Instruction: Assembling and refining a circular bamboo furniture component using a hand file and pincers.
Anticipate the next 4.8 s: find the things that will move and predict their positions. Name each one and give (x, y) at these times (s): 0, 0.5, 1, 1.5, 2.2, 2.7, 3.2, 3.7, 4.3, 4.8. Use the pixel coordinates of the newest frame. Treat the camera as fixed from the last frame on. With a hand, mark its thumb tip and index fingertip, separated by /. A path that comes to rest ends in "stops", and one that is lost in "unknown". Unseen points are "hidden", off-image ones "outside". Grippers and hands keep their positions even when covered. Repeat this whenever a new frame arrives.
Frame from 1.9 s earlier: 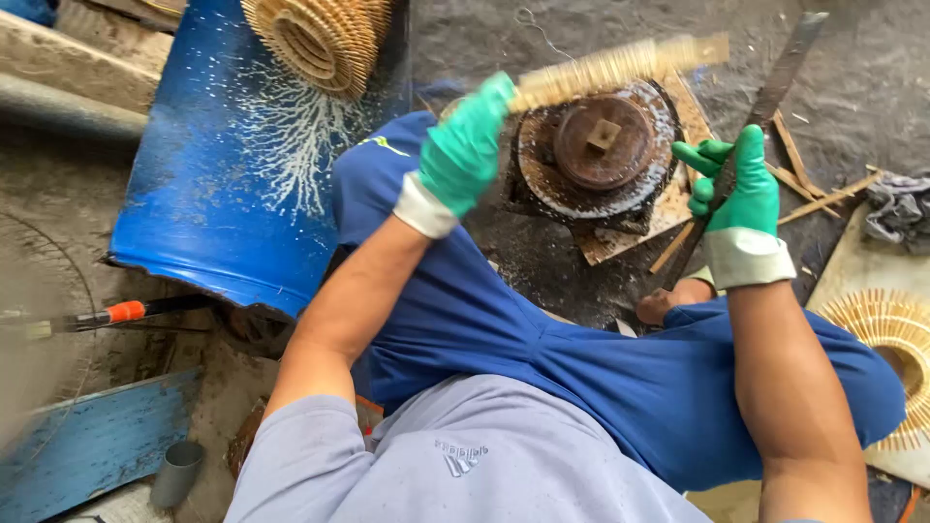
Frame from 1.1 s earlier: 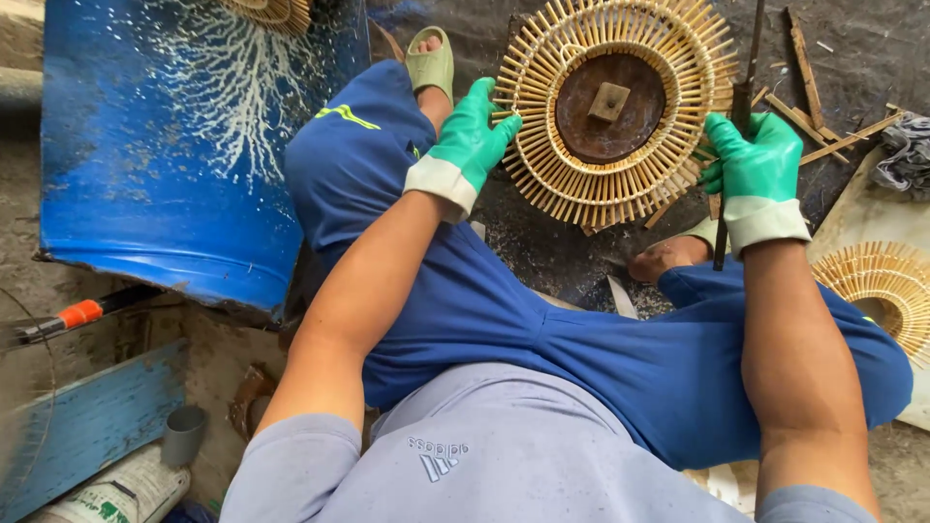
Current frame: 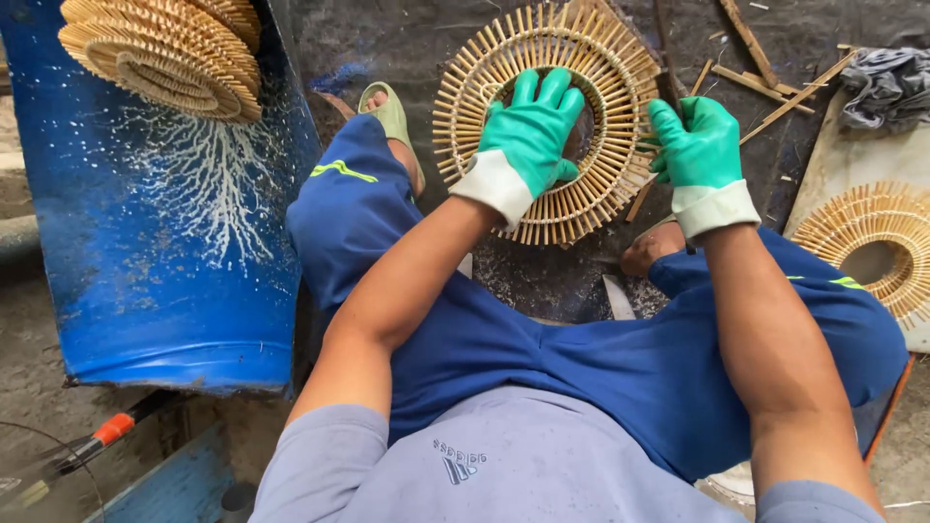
spoked bamboo ring: (549, 122) (570, 135) (556, 128) (574, 121) (556, 114) (556, 114) (564, 130) stops
long flat metal file: (670, 90) (672, 67) (660, 54) (642, 32) stops
round wooden turntable with square peg: (546, 135) (546, 135) (550, 133) (565, 127) (545, 123) (551, 119) (555, 137) (560, 140) (564, 135) (557, 133)
left hand: (573, 179)/(575, 101) (503, 128)/(495, 99) (535, 159)/(500, 100) (553, 154)/(511, 98) (539, 89)/(532, 51) (534, 85)/(527, 52) (522, 122)/(512, 77) (513, 126)/(508, 98) (515, 160)/(510, 101) (494, 120)/(499, 102)
right hand: (649, 108)/(659, 119) (686, 136)/(670, 137) (571, 77)/(614, 79) (561, 80)/(595, 77) (598, 83)/(633, 110) (570, 64)/(605, 76) (582, 88)/(625, 113) (581, 80)/(622, 100) (567, 82)/(617, 99) (617, 79)/(645, 97)

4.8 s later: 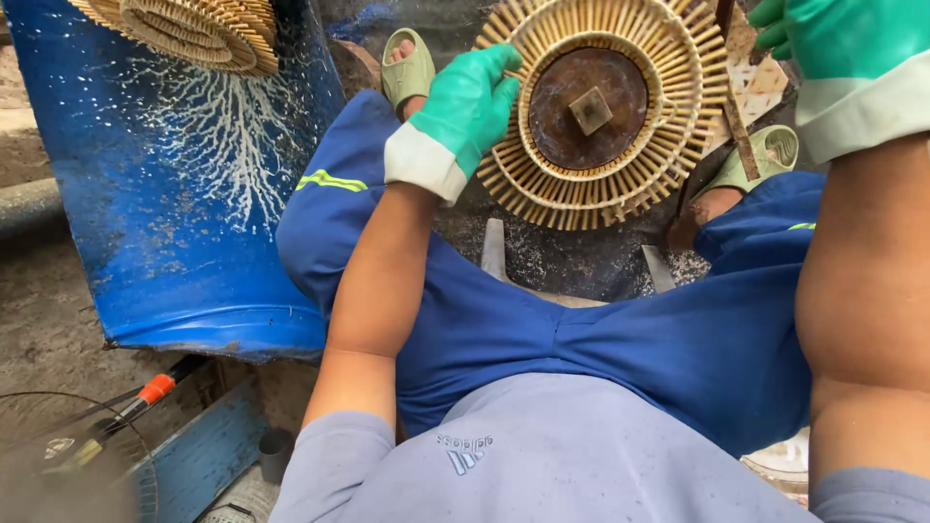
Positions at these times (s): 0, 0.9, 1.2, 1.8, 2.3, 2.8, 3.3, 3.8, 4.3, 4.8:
spoked bamboo ring: (599, 105) (599, 111) (610, 101) (598, 92) (576, 102) (574, 113) (590, 98) (584, 96) (584, 96) (582, 87)
long flat metal file: (722, 29) hidden hidden hidden (698, 51) (722, 135) outside (705, 295) (703, 288) (725, 306)
round wooden turntable with square peg: (589, 109) (596, 123) (604, 101) (598, 94) (596, 107) (585, 109) (619, 97) (615, 89) (615, 90) (615, 81)
left hand: (514, 88)/(519, 66) (545, 96)/(550, 53) (531, 66)/(537, 34) (572, 95)/(568, 27) (572, 151)/(595, 76) (587, 166)/(557, 72) (594, 142)/(596, 66) (591, 137)/(590, 67) (591, 134)/(596, 55) (584, 127)/(598, 43)
right hand: (666, 40)/(698, 60) (629, 53)/(667, 58) (744, 27)/(770, 41) outside/(775, 25) (678, 135)/(688, 113) (707, 127)/(696, 111) outside (712, 225)/(693, 195) (704, 222)/(680, 203) (735, 242)/(705, 228)

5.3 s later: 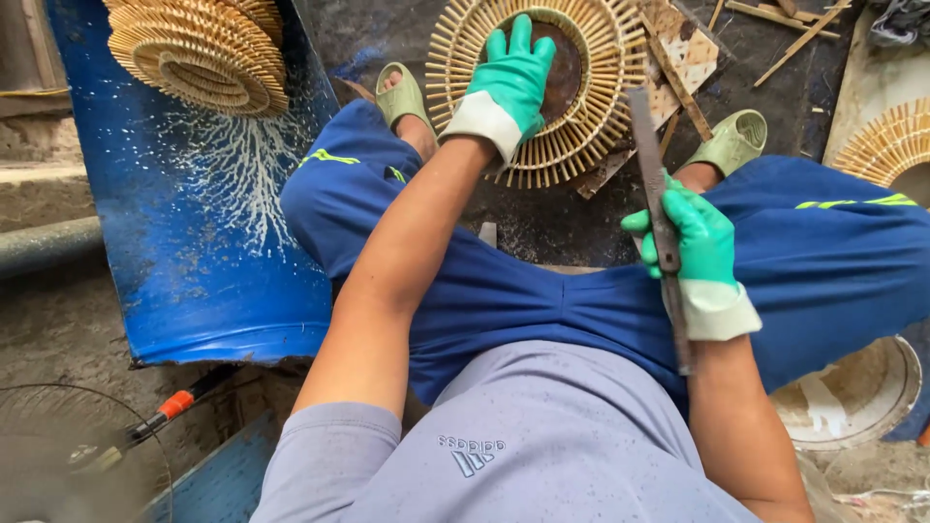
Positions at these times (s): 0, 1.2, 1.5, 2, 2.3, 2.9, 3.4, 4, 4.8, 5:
spoked bamboo ring: (535, 78) (538, 74) (534, 73) (548, 66) (550, 61) (546, 59) (549, 65) (551, 69) (550, 75) (551, 78)
long flat metal file: (660, 230) (635, 199) (651, 220) (648, 199) (637, 187) (656, 206) (657, 199) (633, 195) (654, 203) (642, 209)
round wooden turntable with square peg: (561, 70) (560, 68) (559, 66) (571, 59) (576, 54) (573, 55) (572, 58) (576, 60) (575, 66) (574, 69)
left hand: (529, 110)/(545, 35) (537, 111)/(544, 32) (532, 111)/(547, 30) (551, 94)/(559, 23) (548, 101)/(558, 27) (543, 97)/(569, 35) (555, 104)/(560, 35) (554, 106)/(554, 27) (569, 119)/(553, 38) (566, 122)/(551, 34)
right hand: (670, 190)/(647, 183) (640, 161)/(623, 149) (672, 182)/(655, 172) (661, 173)/(652, 148) (648, 162)/(637, 144) (672, 177)/(664, 157) (669, 170)/(664, 146) (655, 157)/(646, 144) (667, 176)/(657, 150) (646, 170)/(636, 154)

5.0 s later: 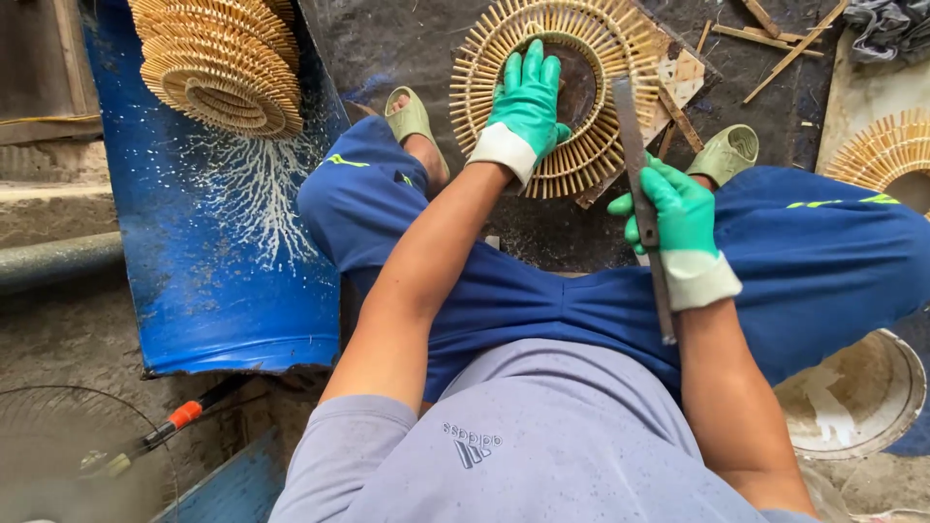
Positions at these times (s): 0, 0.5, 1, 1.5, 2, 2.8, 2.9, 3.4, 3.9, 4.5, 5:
long flat metal file: (644, 211) (663, 234) (656, 199) (664, 210) (671, 221) (660, 232) (663, 225) (645, 206) (658, 227) (655, 223) (660, 232)
left hand: (569, 134)/(554, 54) (558, 134)/(553, 55) (565, 131)/(540, 59) (552, 138)/(553, 65) (547, 121)/(559, 68) (542, 136)/(563, 75) (541, 136)/(565, 77) (558, 132)/(549, 62) (551, 133)/(550, 64) (557, 135)/(562, 72) (553, 135)/(572, 76)
right hand: (646, 172)/(636, 160) (670, 196)/(654, 189) (670, 173)/(664, 150) (672, 183)/(661, 168) (680, 190)/(664, 179) (669, 195)/(654, 177) (672, 195)/(657, 177) (660, 177)/(651, 161) (666, 193)/(655, 172) (675, 189)/(671, 170) (665, 195)/(657, 178)

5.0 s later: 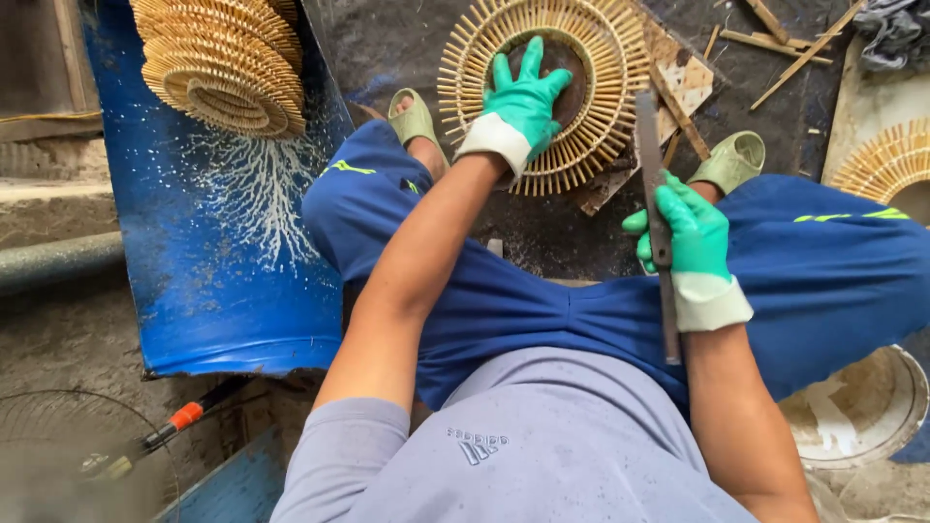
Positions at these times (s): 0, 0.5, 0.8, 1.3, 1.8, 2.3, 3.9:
spoked bamboo ring: (543, 90) (541, 81) (541, 85) (543, 81) (546, 90) (555, 82) (557, 67)
long flat metal file: (658, 227) (655, 215) (651, 231) (649, 215) (730, 159) hidden hidden
round wooden turntable with square peg: (570, 87) (565, 80) (566, 90) (563, 74) (536, 94) (544, 88) (543, 68)
left hand: (552, 126)/(572, 66) (547, 121)/(570, 67) (532, 119)/(569, 83) (561, 118)/(547, 51) (506, 102)/(496, 66) (493, 77)/(493, 57) (501, 72)/(500, 52)
right hand: (664, 189)/(657, 172) (662, 190)/(650, 174) (658, 194)/(645, 184) (655, 196)/(648, 180) (717, 138)/(728, 113) (697, 101)/(688, 89) outside

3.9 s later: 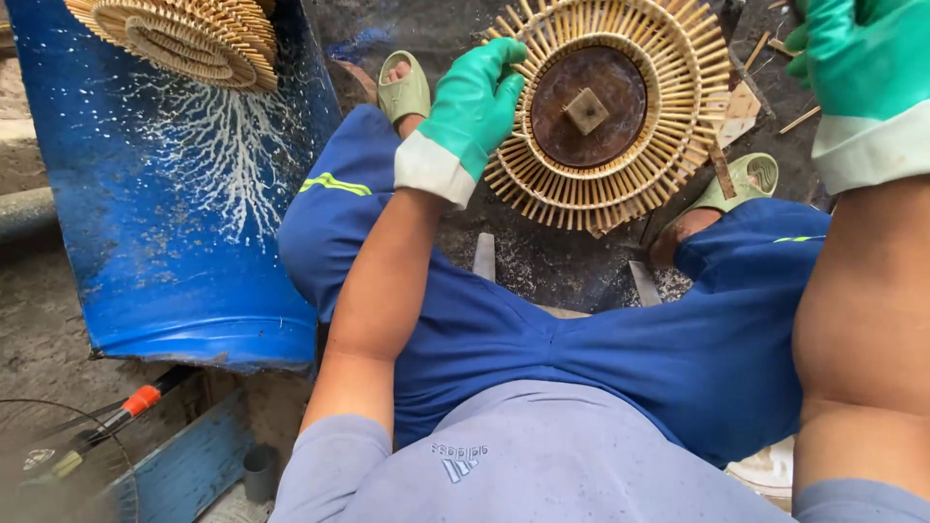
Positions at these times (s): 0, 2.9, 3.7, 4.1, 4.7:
spoked bamboo ring: (602, 108) (552, 129) stops
stack of spoked bamboo rings: (171, 41) (128, 266) outside outside outside
round wooden turntable with square peg: (587, 109) (547, 129) stops
left hand: (518, 78)/(520, 55) (136, 320)/(158, 319) outside outside outside
right hand: outside/(816, 19) (727, 49)/(737, 47) outside outside outside

